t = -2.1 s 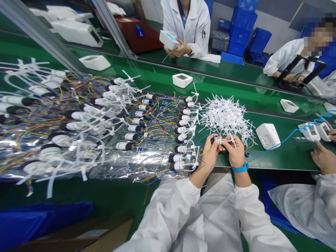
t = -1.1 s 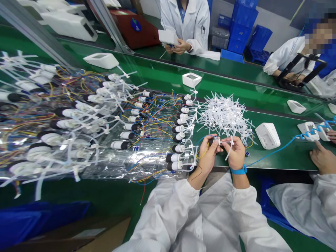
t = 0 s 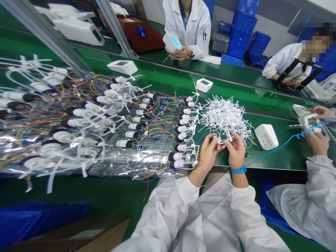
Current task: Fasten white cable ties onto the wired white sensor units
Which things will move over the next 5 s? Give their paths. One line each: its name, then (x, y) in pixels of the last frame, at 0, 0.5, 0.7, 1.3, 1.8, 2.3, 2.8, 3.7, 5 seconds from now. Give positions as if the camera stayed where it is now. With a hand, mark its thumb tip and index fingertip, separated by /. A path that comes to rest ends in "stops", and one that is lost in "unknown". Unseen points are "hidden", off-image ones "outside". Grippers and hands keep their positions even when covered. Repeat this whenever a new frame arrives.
white and black wired sensor unit: (216, 140) (216, 140) (217, 140) (220, 144) (221, 145) (222, 145) (222, 144) (222, 146) (223, 146)
white cross-shaped cable tie: (229, 138) (231, 140) (232, 142) (231, 154) (230, 154) (230, 155) (229, 154) hidden hidden
left hand: (218, 137)/(215, 136) (217, 136)/(215, 135) (216, 136)/(215, 135) (224, 141)/(222, 139) (226, 141)/(225, 140) (224, 140)/(224, 141) (223, 140)/(223, 139) (225, 143)/(225, 143) (225, 142)/(224, 143)
right hand: (226, 142)/(230, 133) (232, 140)/(233, 135) (238, 144)/(235, 139) (239, 143)/(230, 145) (239, 141)/(229, 143) (236, 141)/(227, 142) (227, 144)/(224, 142) (228, 145)/(226, 145) (228, 145)/(226, 145)

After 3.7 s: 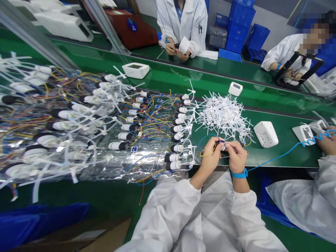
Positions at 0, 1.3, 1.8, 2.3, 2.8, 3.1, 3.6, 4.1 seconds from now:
white and black wired sensor unit: (220, 146) (224, 142) (228, 138) (229, 144) (232, 153) (233, 155) (234, 172) (218, 185)
left hand: (224, 142)/(223, 142) (223, 141)/(222, 142) (223, 142)/(222, 143) (222, 144)/(221, 139) (234, 151)/(230, 141) (240, 160)/(232, 141) (231, 171)/(228, 153) (216, 175)/(216, 161)
right hand: (226, 144)/(224, 144) (226, 144)/(224, 144) (225, 144)/(223, 144) (231, 142)/(224, 141) (234, 147)/(233, 144) (238, 152)/(238, 149) (235, 171)/(232, 160) (214, 184)/(216, 168)

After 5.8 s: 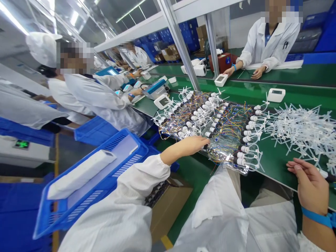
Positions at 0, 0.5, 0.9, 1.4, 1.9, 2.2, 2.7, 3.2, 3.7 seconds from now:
left hand: (201, 146)/(207, 146) (201, 146)/(207, 147) (203, 148)/(208, 147) (184, 149)/(181, 145) (194, 150)/(190, 142) (193, 148)/(191, 140) (194, 146)/(192, 139) (197, 148)/(194, 140) (201, 149)/(197, 140)

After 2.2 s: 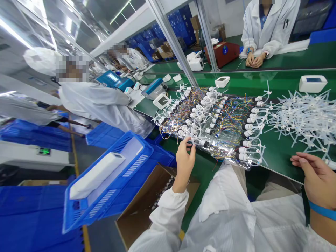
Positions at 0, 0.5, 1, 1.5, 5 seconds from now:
left hand: (193, 145)/(191, 138) (195, 143)/(192, 136) (198, 145)/(194, 137) (201, 145)/(197, 137) (255, 193)/(258, 198)
right hand: (299, 157)/(297, 154) (298, 157)/(296, 154) (298, 157)/(296, 154) (298, 157)/(296, 154) (323, 169)/outside

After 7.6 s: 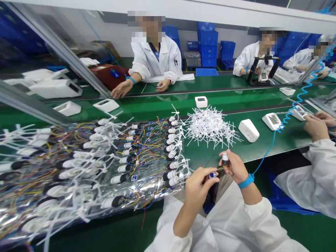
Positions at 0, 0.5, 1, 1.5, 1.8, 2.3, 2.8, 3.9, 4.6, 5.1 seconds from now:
white and black wired sensor unit: (225, 160) (221, 151) (223, 150) (224, 150) (224, 150) (222, 150) (222, 150) (218, 153) (224, 152) (215, 155)
white cross-shaped cable tie: hidden hidden hidden hidden (209, 144) (211, 150) (216, 154) (205, 153) stops
left hand: (217, 175)/(216, 171) (215, 152)/(215, 151) (212, 153)/(214, 147) (215, 147)/(213, 137) (211, 148)/(210, 140) (211, 159)/(214, 158) (204, 156)/(207, 154) (206, 153)/(202, 147) (205, 153)/(205, 153) (208, 155)/(206, 154)
right hand: (225, 149)/(220, 155) (218, 151)/(217, 152) (218, 152)/(216, 148) (218, 152)/(217, 149) (218, 151)/(217, 149) (215, 154)/(215, 151) (215, 154)/(214, 151) (213, 157)/(211, 147) (216, 155)/(217, 150) (213, 159)/(213, 154)

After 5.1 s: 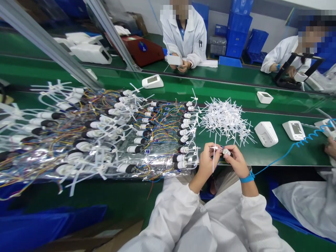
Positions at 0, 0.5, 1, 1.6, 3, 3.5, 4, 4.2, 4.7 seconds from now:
white cross-shaped cable tie: (215, 148) (214, 151) (214, 150) (214, 153) stops
left hand: (220, 150)/(217, 148) (223, 150)/(220, 151) (227, 152)/(219, 153) (226, 153)/(218, 153) (224, 153)/(225, 155) (224, 153)/(226, 155) (222, 152)/(222, 153) stops

